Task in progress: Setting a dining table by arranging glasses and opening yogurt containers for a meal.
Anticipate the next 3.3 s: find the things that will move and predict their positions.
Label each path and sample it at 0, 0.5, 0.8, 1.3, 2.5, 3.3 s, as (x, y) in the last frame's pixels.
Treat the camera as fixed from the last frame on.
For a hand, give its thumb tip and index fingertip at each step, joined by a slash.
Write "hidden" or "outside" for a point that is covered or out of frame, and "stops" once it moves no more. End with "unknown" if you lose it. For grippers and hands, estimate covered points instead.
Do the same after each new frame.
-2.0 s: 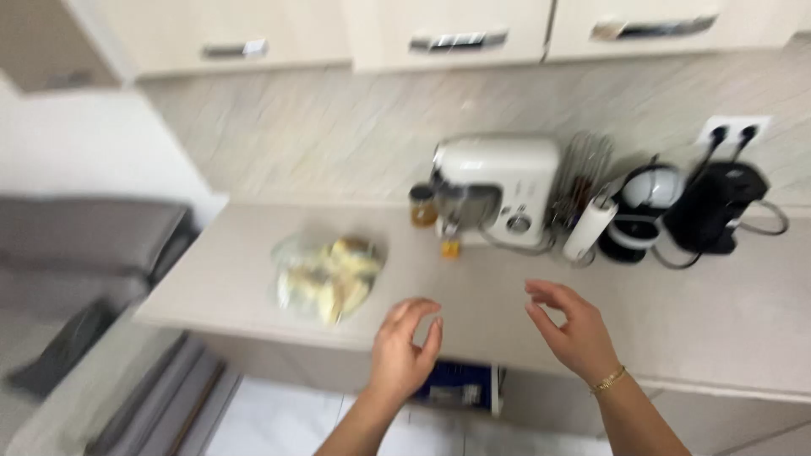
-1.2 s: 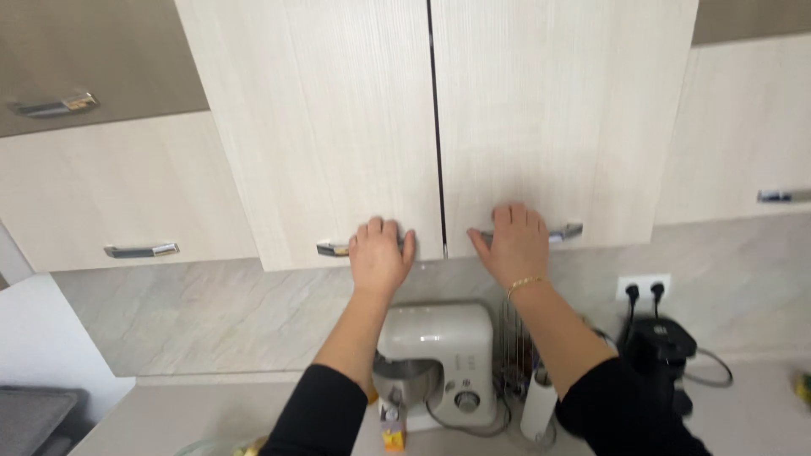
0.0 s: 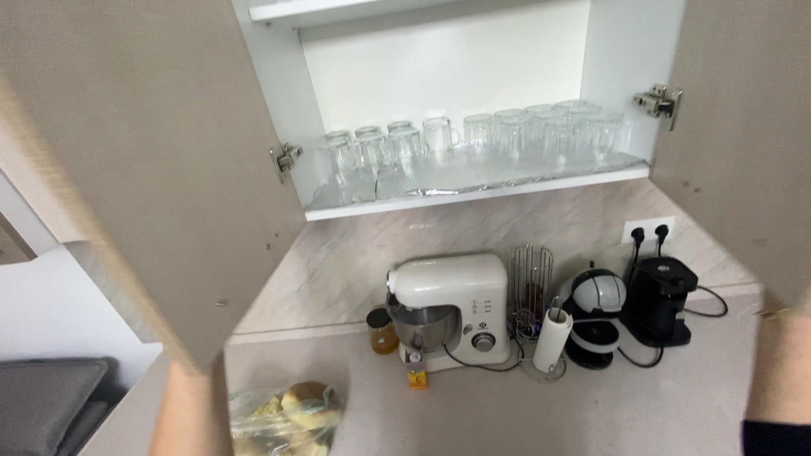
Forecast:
light wood cabinet door: (152, 152) (165, 180) (212, 189) stops
light wood cabinet door: (689, 109) (743, 139) (754, 145) stops
clear ribbed drinking glass: (558, 137) (558, 137) (558, 137) (558, 137) (570, 127) (487, 280)
clear ribbed drinking glass: (604, 136) (604, 136) (604, 136) (604, 136) (608, 121) (583, 249)
left hand: (225, 280)/(236, 289) (236, 328)/(239, 322) (305, 365)/(315, 366) (428, 314)/(429, 312) (590, 127)/(547, 114) (504, 301)/(472, 268)

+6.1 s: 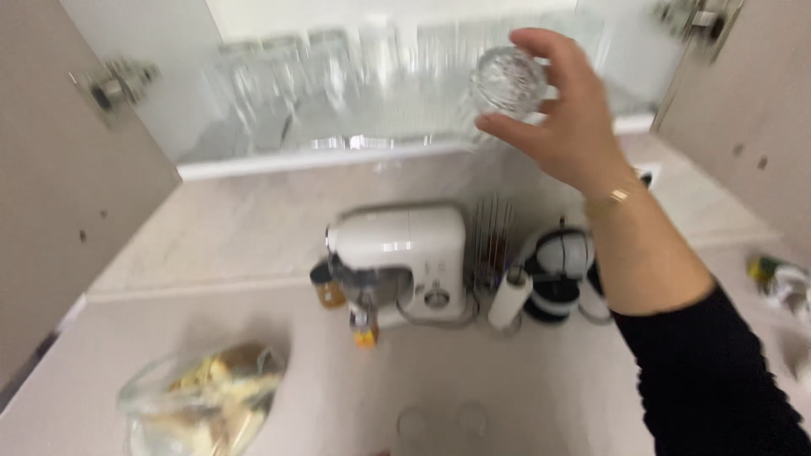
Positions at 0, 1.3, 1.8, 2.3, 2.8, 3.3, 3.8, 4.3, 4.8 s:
light wood cabinet door: (63, 177) (63, 177) (66, 275) (223, 242) hidden hidden hidden hidden hidden
light wood cabinet door: (754, 114) hidden hidden (708, 244) hidden hidden hidden hidden hidden
clear ribbed drinking glass: (414, 426) (414, 426) (414, 426) (414, 426) (412, 425) (411, 424) outside outside outside
clear ribbed drinking glass: (507, 86) (534, 421) (534, 421) (534, 421) (534, 421) (534, 421) (534, 421) hidden hidden
right hand: (483, 123)/(517, 49) (537, 396)/(572, 376) unknown

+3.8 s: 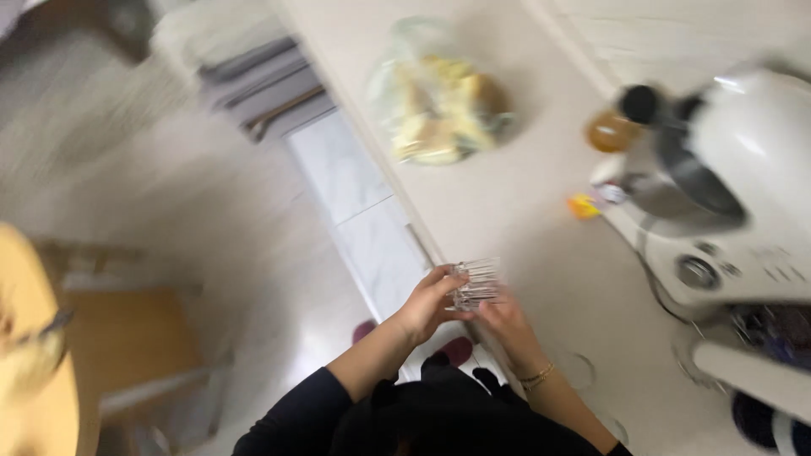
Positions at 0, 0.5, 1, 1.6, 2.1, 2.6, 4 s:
clear ribbed drinking glass: (474, 286) (262, 309) (80, 324) outside outside outside outside
left hand: (466, 278)/(465, 273) (244, 341)/(250, 332) (52, 427)/(68, 416) outside outside (27, 371)/(40, 373) (39, 348)/(52, 352)
right hand: (470, 306)/(467, 298) (246, 332)/(263, 285) (52, 354)/(62, 304) outside outside outside outside

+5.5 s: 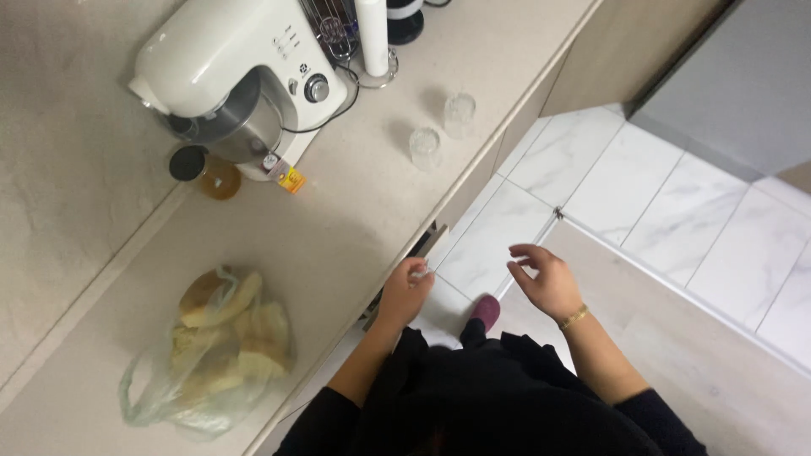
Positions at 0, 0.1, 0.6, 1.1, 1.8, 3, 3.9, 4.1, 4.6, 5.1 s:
clear ribbed drinking glass: (424, 148) (424, 148) (424, 148) (431, 138) (457, 117) outside outside outside outside outside
clear ribbed drinking glass: (459, 114) (459, 114) (459, 114) (461, 112) (528, 106) outside outside outside outside outside
left hand: (434, 274)/(424, 263) (438, 245)/(425, 234) (443, 150)/(429, 120) (445, 141)/(436, 109) (471, 88)/(446, 98) outside outside outside outside outside
right hand: (511, 264)/(512, 250) (505, 234)/(507, 216) (478, 151)/(480, 110) (453, 129)/(445, 93) (527, 95)/(548, 88) outside outside outside outside outside

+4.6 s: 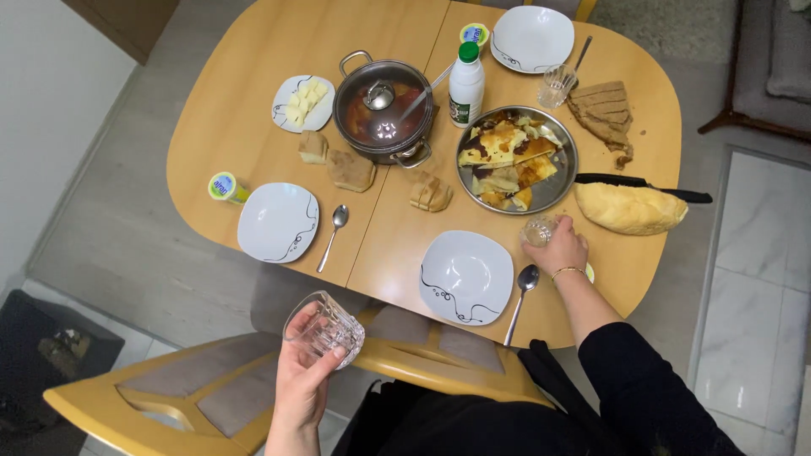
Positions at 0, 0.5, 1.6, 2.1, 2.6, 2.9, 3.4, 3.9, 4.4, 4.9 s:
clear ribbed drinking glass: (324, 331) (310, 297) (238, 162) (258, 160) stops
yellow ayran yogurt cup: (227, 189) (227, 189) (227, 189) (227, 189) (234, 185) (233, 186) (184, 190) (253, 226) (249, 227) (296, 230)
left hand: (340, 352)/(315, 308) (316, 311)/(295, 274) (245, 167)/(209, 145) (255, 168)/(236, 146) (244, 180)/(213, 162) (235, 183)/(209, 169) (150, 183)/(164, 184) (212, 215)/(225, 206) (219, 220)/(242, 215) (266, 217)/(275, 218)
right hand: (522, 244)/(558, 224) (513, 251)/(555, 241) unknown

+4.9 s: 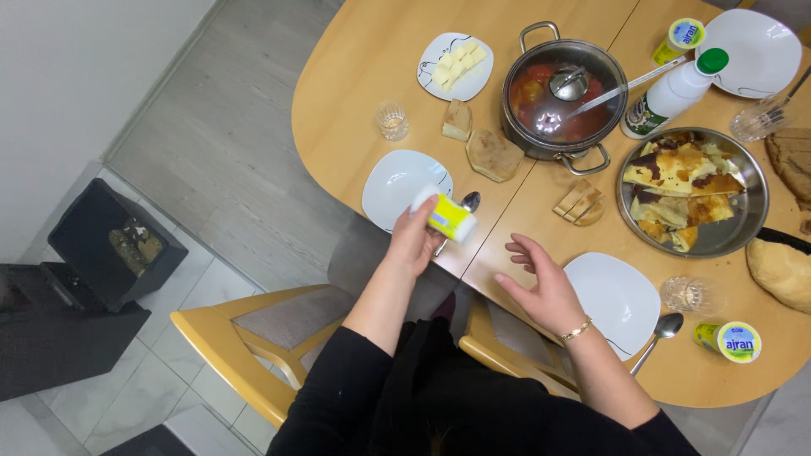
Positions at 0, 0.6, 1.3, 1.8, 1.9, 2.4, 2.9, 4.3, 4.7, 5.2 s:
yellow ayran yogurt cup: (445, 215) (485, 243) (480, 227) (488, 224) (487, 224) (487, 224) (485, 226) (383, 113) (374, 104) (369, 106)
left hand: (444, 203)/(438, 201) (489, 248)/(485, 204) (505, 242)/(478, 202) (505, 235)/(483, 204) (504, 235)/(482, 206) (498, 241)/(489, 200) (498, 243)/(490, 205) (398, 128)/(375, 103) (384, 121)/(364, 90) (378, 122)/(372, 88)
right hand: (499, 280)/(514, 241) (498, 256)/(490, 237) (496, 232)/(498, 227) (500, 228)/(508, 236) (498, 226)/(509, 234) (498, 222)/(506, 227) (492, 226)/(498, 226) (532, 260)/(532, 254) stops

